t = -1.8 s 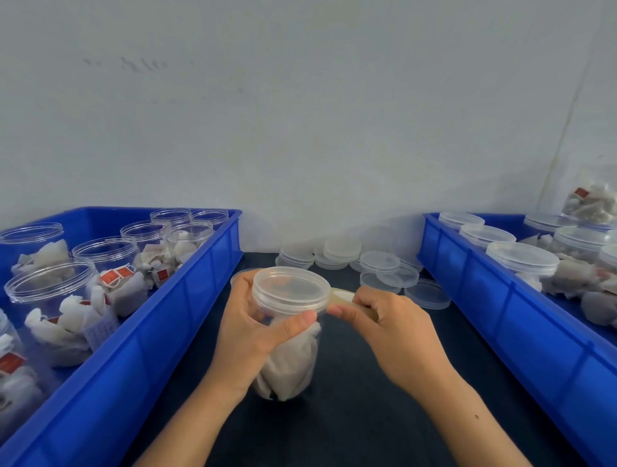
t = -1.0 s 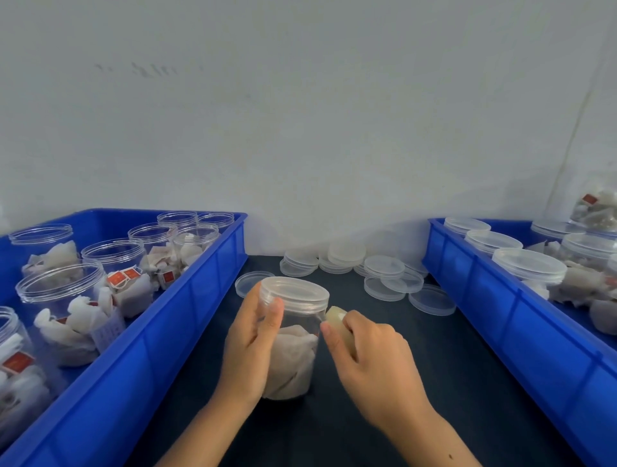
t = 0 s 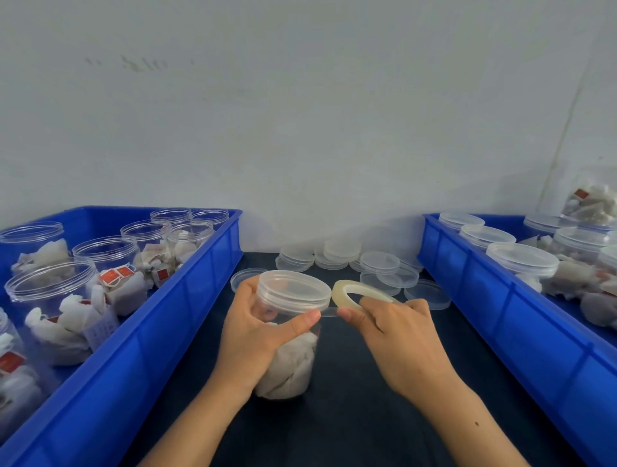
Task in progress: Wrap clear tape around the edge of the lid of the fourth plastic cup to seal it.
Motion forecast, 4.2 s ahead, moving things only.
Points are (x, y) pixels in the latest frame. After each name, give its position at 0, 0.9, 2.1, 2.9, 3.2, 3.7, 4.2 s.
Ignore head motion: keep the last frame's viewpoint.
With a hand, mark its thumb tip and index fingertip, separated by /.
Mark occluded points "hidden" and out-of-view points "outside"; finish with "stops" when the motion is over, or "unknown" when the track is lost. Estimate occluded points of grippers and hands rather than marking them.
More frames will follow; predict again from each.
roll of clear tape: (366, 301) (355, 315) (350, 311) (336, 326) (338, 324) (360, 304) (349, 309)
left hand: (322, 322)/(285, 280) (303, 310)/(290, 281) (303, 332)/(277, 281) (303, 313)/(279, 280) (294, 311)/(277, 279) (304, 319)/(284, 279) (303, 318)/(275, 281)
right hand: (344, 305)/(368, 333) (317, 306)/(354, 344) (322, 305)/(357, 324) (306, 316)/(339, 340) (298, 324)/(337, 353) (322, 306)/(356, 334) (321, 303)/(353, 334)

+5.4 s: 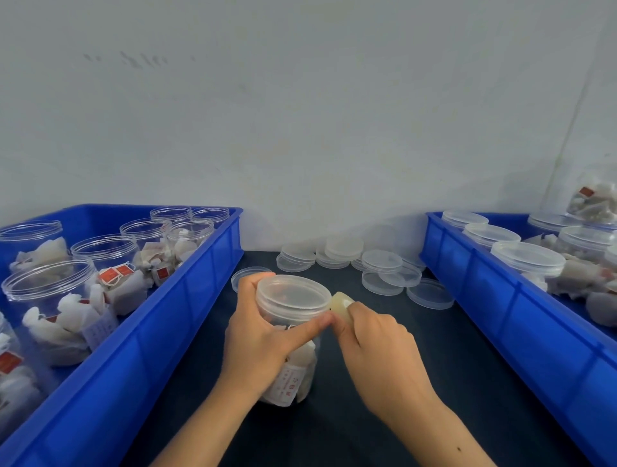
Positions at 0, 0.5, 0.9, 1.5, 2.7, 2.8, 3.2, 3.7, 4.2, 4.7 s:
clear lidded cup of tea bags: (291, 339) (291, 305) (300, 302) (310, 307) (301, 315) (302, 320) (298, 322) (288, 333) (302, 302) (307, 305)
roll of clear tape: (347, 311) (356, 302) (354, 302) (362, 304) (353, 287) (356, 288) (362, 297) (349, 310) (353, 304) (360, 302)
left hand: (334, 325)/(284, 273) (349, 324)/(285, 254) (354, 325)/(293, 253) (359, 334)/(304, 259) (347, 315)/(303, 251) (360, 326)/(300, 254) (348, 312)/(293, 262) (333, 323)/(285, 268) (363, 323)/(294, 258) (369, 338)/(304, 253)
right hand: (329, 304)/(354, 339) (339, 304)/(358, 333) (344, 305)/(361, 331) (364, 315)/(369, 332) (349, 293)/(339, 318) (348, 295)/(347, 323) (343, 306)/(340, 329) (332, 314)/(338, 339) (348, 308)/(358, 334) (398, 295)/(401, 324)

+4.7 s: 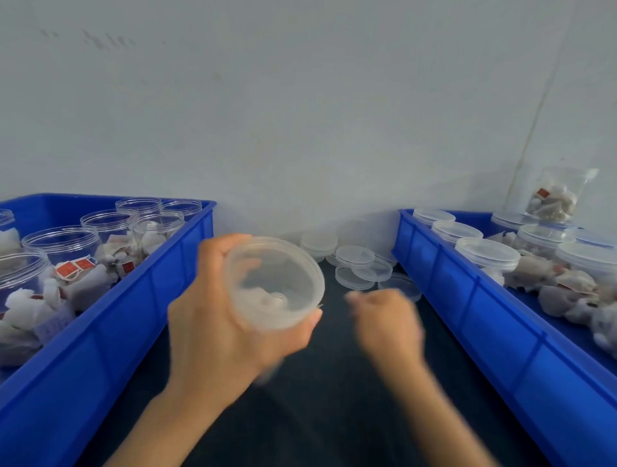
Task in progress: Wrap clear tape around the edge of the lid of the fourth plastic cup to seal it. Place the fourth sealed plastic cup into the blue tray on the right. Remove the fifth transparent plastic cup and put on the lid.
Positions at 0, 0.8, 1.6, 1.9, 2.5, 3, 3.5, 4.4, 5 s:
clear lidded cup of tea bags: (271, 299) (278, 290) (306, 306) (343, 268) (555, 215) (552, 292) (534, 310) (529, 295) (529, 295)
roll of clear tape: (329, 296) (340, 293) (341, 322) (342, 331) stops
clear plastic cup of tea bags: (25, 310) (25, 310) (25, 310) (25, 310) (25, 310) (25, 310) (25, 310) (25, 310) outside
left hand: (332, 329)/(269, 247) (324, 317)/(266, 250) (330, 263)/(294, 244) (374, 224)/(318, 213) (575, 203)/(497, 173) (593, 291)/(513, 246) (553, 315)/(477, 254) (231, 268)/(229, 261) (40, 276)/outside
right hand: (366, 289)/(368, 316) (332, 286)/(352, 316) (318, 262)/(310, 241) (357, 220)/(347, 202) (597, 155)/(547, 153) (557, 251)/(530, 249) (541, 283)/(537, 286) (238, 257)/(215, 242) (70, 263)/(64, 248)

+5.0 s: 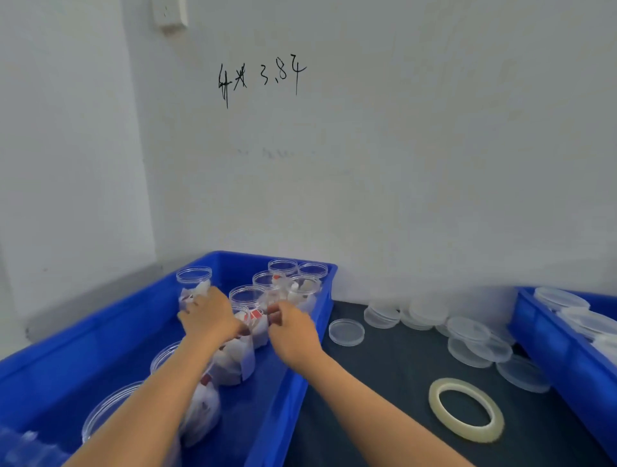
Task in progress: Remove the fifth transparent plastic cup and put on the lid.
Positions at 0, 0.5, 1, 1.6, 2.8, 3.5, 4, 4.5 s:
clear plastic cup of tea bags: (228, 352) (233, 343) (352, 278) (413, 382) (388, 354) (408, 369) (420, 388) (423, 389)
translucent round plastic lid: (469, 329) (469, 329) (469, 329) (469, 329) (466, 328) (450, 355) (464, 383) (468, 380)
left hand: (247, 325)/(212, 293) (237, 312)/(215, 300) (372, 272)/(322, 235) (427, 435)/(388, 365) (405, 381)/(368, 345) (419, 393)/(382, 344) (420, 403)/(391, 352) (427, 383)/(421, 376)
right hand: (275, 323)/(267, 310) (242, 339)/(260, 313) (345, 288)/(361, 254) (403, 380)/(429, 349) (449, 327)/(474, 314) (455, 347)/(441, 335) (470, 382)/(454, 353) (471, 380)/(459, 346)

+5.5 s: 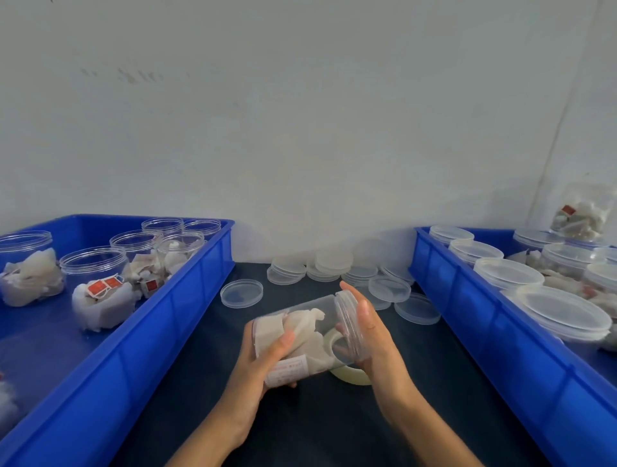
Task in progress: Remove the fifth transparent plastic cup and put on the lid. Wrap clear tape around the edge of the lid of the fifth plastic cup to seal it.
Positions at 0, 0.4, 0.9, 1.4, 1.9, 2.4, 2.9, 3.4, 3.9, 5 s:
roll of clear tape: (352, 357) (352, 357) (352, 357) (352, 357) (352, 357) (354, 354) (357, 351) (331, 334) (330, 341) (326, 349)
clear plastic cup of tea bags: (307, 340) (310, 338) (306, 346) (297, 334) (304, 340) (312, 336) (280, 331) (276, 326) stops
translucent round plastic lid: (353, 325) (358, 316) (344, 322) (338, 312) (351, 327) (350, 318) (279, 296) stops
left hand: (295, 336)/(289, 315) (304, 328)/(308, 322) (286, 324)/(311, 325) (285, 326)/(301, 320) (294, 339)/(287, 311) (322, 383)/(287, 299) (303, 358)/(267, 324) (327, 360)/(330, 336) (314, 359)/(316, 354) (307, 354)/(307, 354)
right hand: (348, 302)/(337, 281) (344, 306)/(345, 272) (328, 326)/(323, 284) (331, 322)/(328, 277) (339, 311)/(331, 288) (334, 321)/(346, 274) (325, 366)/(332, 347) (320, 341)/(317, 365) (318, 362)/(316, 373) (320, 346)/(311, 325)

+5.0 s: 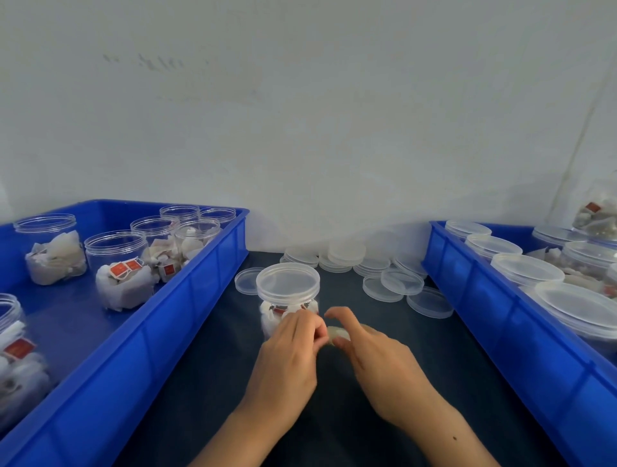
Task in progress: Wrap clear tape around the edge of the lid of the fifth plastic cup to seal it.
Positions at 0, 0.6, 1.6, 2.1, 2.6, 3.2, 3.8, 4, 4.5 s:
roll of clear tape: (340, 336) (358, 305) (367, 301) (375, 354) (361, 348) (344, 340) (376, 313) (376, 315) (374, 338)
clear plastic cup of tea bags: (288, 310) (292, 316) (315, 339) (317, 337) (307, 336) (289, 338) (299, 355) (301, 357) (304, 345)
translucent round plastic lid: (288, 281) (291, 282) (320, 293) (330, 299) (314, 296) (296, 295) (310, 302) (312, 303) (311, 298)
left hand: (321, 341)/(321, 339) (320, 327)/(269, 271) (349, 339)/(298, 270) (349, 358)/(307, 272) (353, 340)/(292, 286) (324, 319)/(281, 283) (328, 315)/(298, 284) (319, 323)/(297, 286) (323, 313)/(295, 263)
right hand: (334, 333)/(325, 312) (348, 311)/(345, 327) (353, 302)/(347, 312) (348, 317)/(354, 329) (346, 318)/(362, 347) (339, 330)/(368, 380) (353, 317)/(367, 339) (354, 319)/(371, 342) (328, 327)/(351, 360)

